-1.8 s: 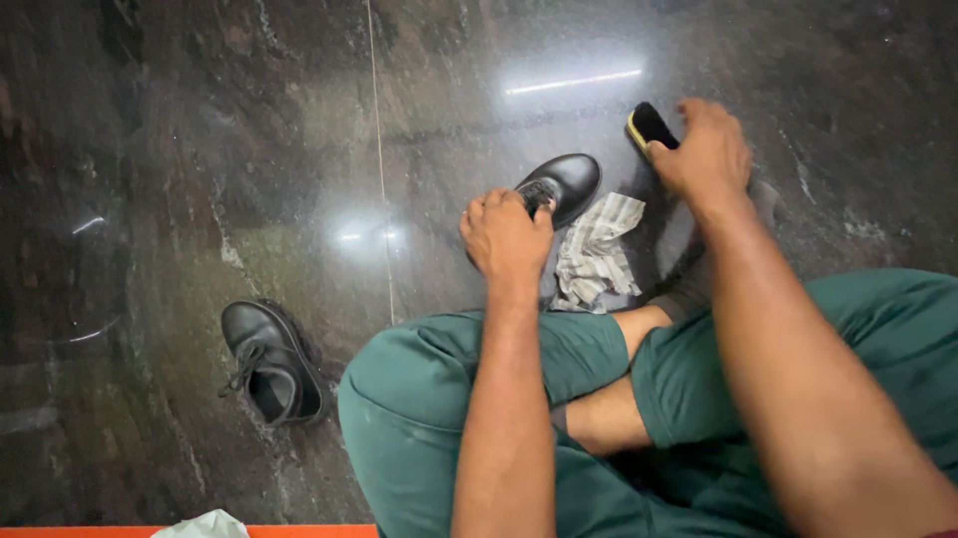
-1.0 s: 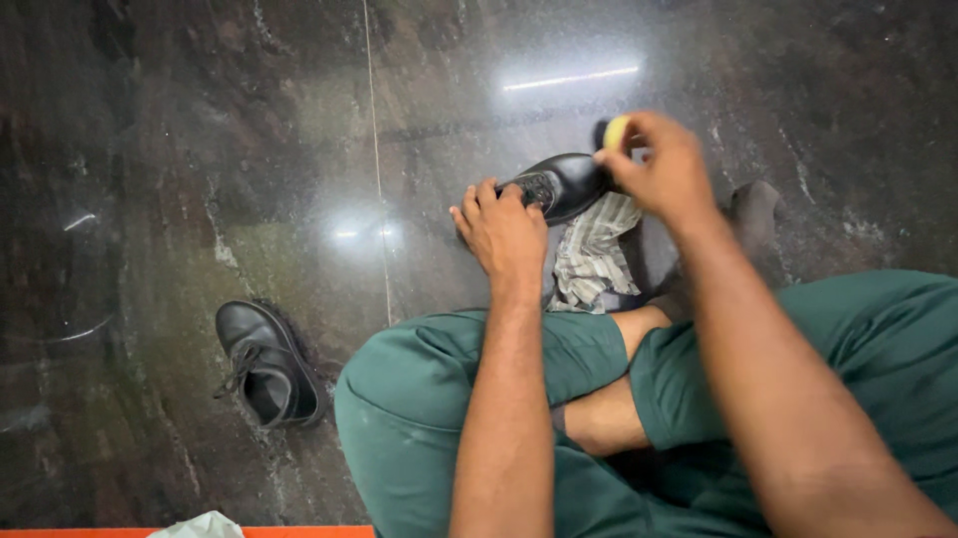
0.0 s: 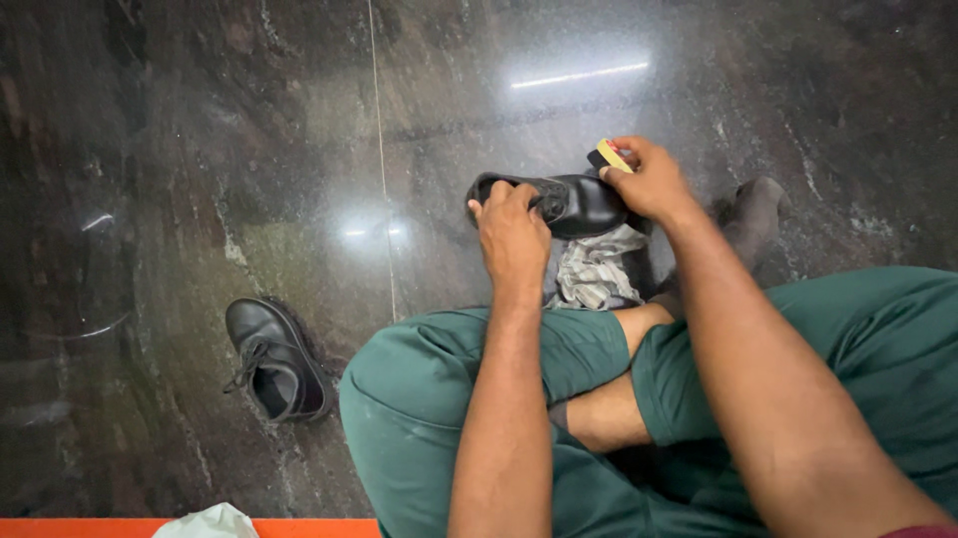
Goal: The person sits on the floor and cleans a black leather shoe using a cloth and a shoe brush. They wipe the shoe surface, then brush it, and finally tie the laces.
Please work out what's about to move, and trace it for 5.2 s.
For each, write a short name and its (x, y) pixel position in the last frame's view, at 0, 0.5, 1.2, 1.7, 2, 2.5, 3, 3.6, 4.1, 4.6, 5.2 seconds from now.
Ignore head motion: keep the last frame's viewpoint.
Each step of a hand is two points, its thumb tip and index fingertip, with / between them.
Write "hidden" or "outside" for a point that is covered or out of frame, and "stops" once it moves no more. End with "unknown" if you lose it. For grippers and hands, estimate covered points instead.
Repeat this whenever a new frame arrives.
black leather shoe: (548, 205) (565, 206) (555, 200) (555, 213) (556, 210) (566, 219) (563, 217) (566, 220) stops
yellow shoe brush with black bristles: (612, 160) (621, 181) (609, 198) (544, 149) (550, 150) (586, 181) (575, 168) (567, 158) (592, 200) (586, 180) (587, 202)
left hand: (537, 211)/(535, 196) (542, 211)/(544, 188) (544, 194)/(521, 202) (543, 201)/(521, 203) (544, 200)/(521, 203) (556, 205)/(536, 206) (553, 202)/(533, 210) (555, 206)/(537, 211) (557, 204)/(539, 214) stops
right hand: (604, 172)/(615, 143) (597, 222)/(606, 176) (605, 217)/(610, 161) (541, 171)/(542, 126) (546, 175)/(546, 131) (580, 204)/(589, 162) (562, 188)/(583, 147) (554, 178)/(565, 145) (582, 218)/(595, 185) (576, 198)/(586, 170) (579, 226)/(590, 192)

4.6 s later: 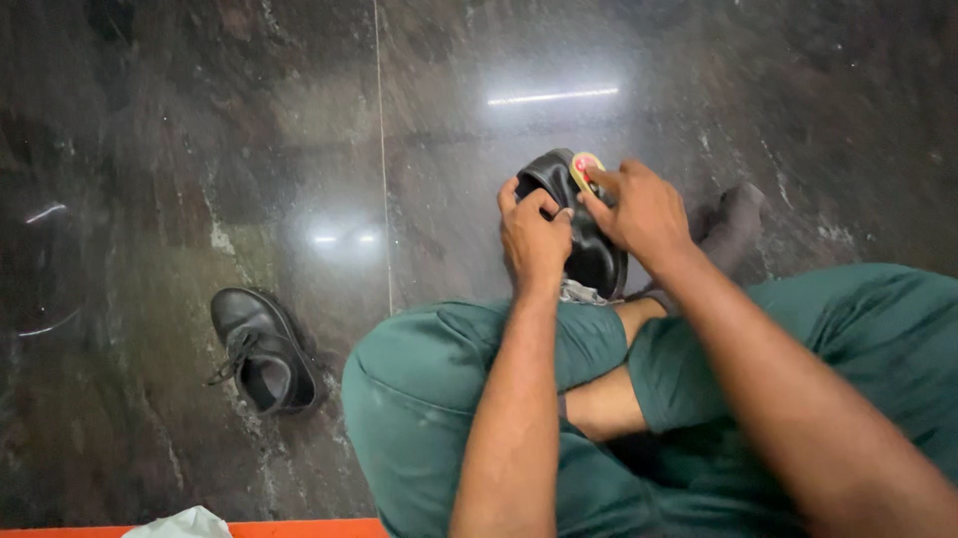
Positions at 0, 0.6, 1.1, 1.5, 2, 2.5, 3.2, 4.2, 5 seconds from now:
yellow shoe brush with black bristles: (596, 184) (597, 204) (583, 170) (572, 163) (599, 197) (583, 159) (573, 147) (580, 187) (563, 156)
right hand: (585, 201)/(594, 176) (588, 226)/(597, 196) (573, 187)/(580, 161) (566, 182)/(571, 155) (588, 214)/(596, 185) (575, 175)/(582, 148) (566, 162)/(568, 137) (584, 209)/(586, 177) (570, 175)/(567, 147)

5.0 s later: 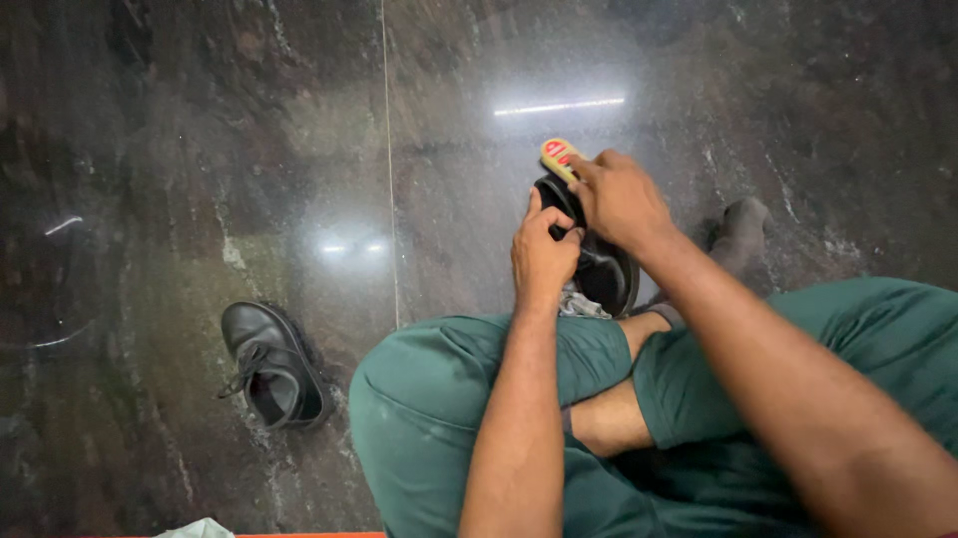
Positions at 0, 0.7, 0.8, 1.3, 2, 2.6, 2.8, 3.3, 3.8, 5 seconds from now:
black leather shoe: (588, 245) (584, 248) (585, 243) (591, 243) (592, 237) (561, 218) stops
yellow shoe brush with black bristles: (567, 166) (556, 179) (575, 193) (587, 191) (612, 204) (592, 204) (591, 209) (609, 203) (595, 208) (590, 215)
left hand: (579, 229)/(567, 226) (575, 219)/(564, 225) (577, 225)/(563, 230) (575, 228)/(563, 228) (580, 221)/(567, 222) (550, 205)/(540, 210) (543, 203)/(533, 204) (546, 209)/(538, 207) (536, 212)/(530, 211) (547, 210)/(540, 211)
right hand: (575, 185)/(571, 157) (566, 203)/(566, 171) (579, 217)/(583, 183) (594, 216)/(595, 180) (609, 226)/(625, 191) (591, 231)/(596, 192) (589, 235)/(596, 192) (604, 218)/(613, 187) (596, 232)/(603, 196) (591, 238)/(596, 197)

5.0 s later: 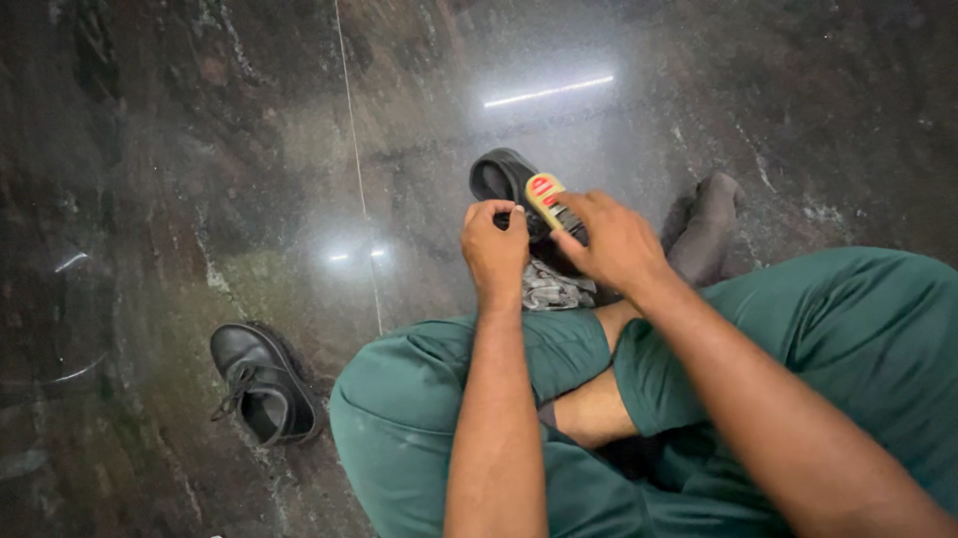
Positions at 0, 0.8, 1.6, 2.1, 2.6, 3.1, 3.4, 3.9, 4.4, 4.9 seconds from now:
yellow shoe brush with black bristles: (557, 209) (547, 219) (555, 202) (571, 186) (588, 177) (551, 187) (582, 174) (556, 185) (543, 192) (557, 181)
left hand: (517, 208)/(511, 209) (520, 214)/(506, 217) (523, 227)/(499, 191) (528, 228)/(507, 184) (525, 229)/(500, 187) (529, 230)/(492, 186) (528, 232)/(491, 184) (529, 231)/(489, 183) (529, 225)/(486, 187) (524, 222)/(484, 194)
right hand: (560, 232)/(562, 191) (549, 241)/(554, 199) (554, 228)/(564, 186) (574, 211)/(584, 176) (583, 207)/(592, 173) (556, 210)/(554, 172) (581, 202)/(584, 173) (559, 215)/(561, 178) (554, 220)/(549, 181) (566, 211)/(565, 176)

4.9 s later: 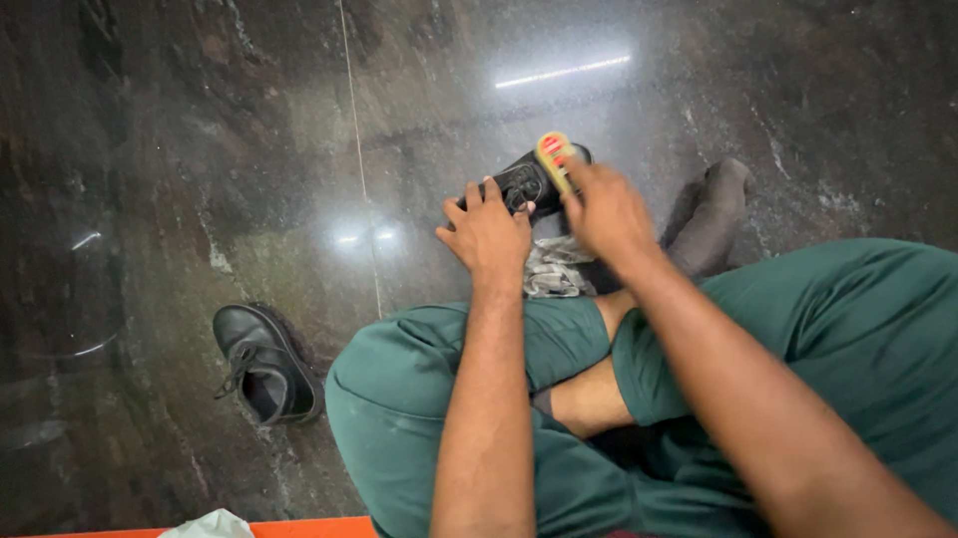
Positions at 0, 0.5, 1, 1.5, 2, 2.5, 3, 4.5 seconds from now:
yellow shoe brush with black bristles: (561, 167) (585, 161) (552, 192) (563, 171) (558, 177) (571, 155) (569, 148) (522, 144)
left hand: (527, 209)/(487, 180) (521, 206)/(495, 198) (529, 193)/(496, 195) (518, 190)/(506, 186) (523, 186)/(502, 192) (511, 195)/(500, 199) (502, 202)/(494, 205) (498, 208)/(486, 173)
right hand: (570, 199)/(570, 162) (572, 188)/(592, 146) (545, 218)/(559, 175) (561, 199)/(566, 155) (553, 203)/(567, 163) (567, 180)/(576, 137) (563, 172)/(574, 129) (520, 175)/(523, 136)

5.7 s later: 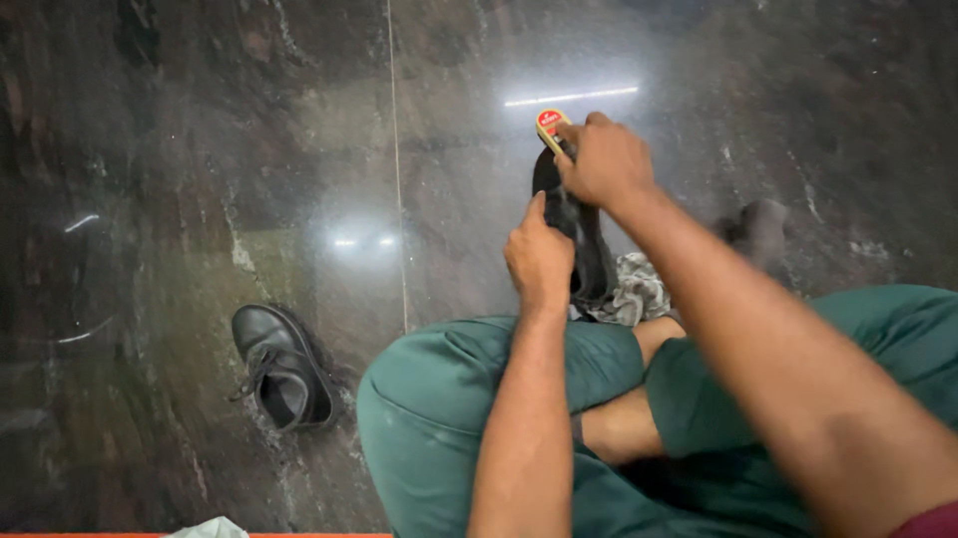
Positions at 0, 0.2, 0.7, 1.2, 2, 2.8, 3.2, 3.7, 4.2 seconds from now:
black leather shoe: (572, 224) (573, 226) (570, 220) (573, 226) (562, 223) (557, 218) (561, 222) (557, 215) (557, 208)
yellow shoe brush with black bristles: (561, 139) (560, 138) (594, 219) (557, 139) (574, 166) (607, 250) (609, 242) (591, 214) (609, 256)
left hand: (549, 227)/(540, 191) (550, 231)/(537, 193) (549, 223)/(539, 187) (547, 228)/(537, 191) (541, 225)/(529, 194) (538, 225)/(524, 194) (554, 220)/(530, 234) (566, 223)/(550, 233) (564, 215)/(552, 227)
right hand: (561, 160)/(562, 127) (559, 159)/(559, 128) (593, 249)/(595, 210) (557, 159)/(555, 129) (574, 192)/(577, 155) (606, 279)/(610, 238) (605, 268)/(609, 226) (586, 240)/(590, 203) (604, 287)/(603, 244)

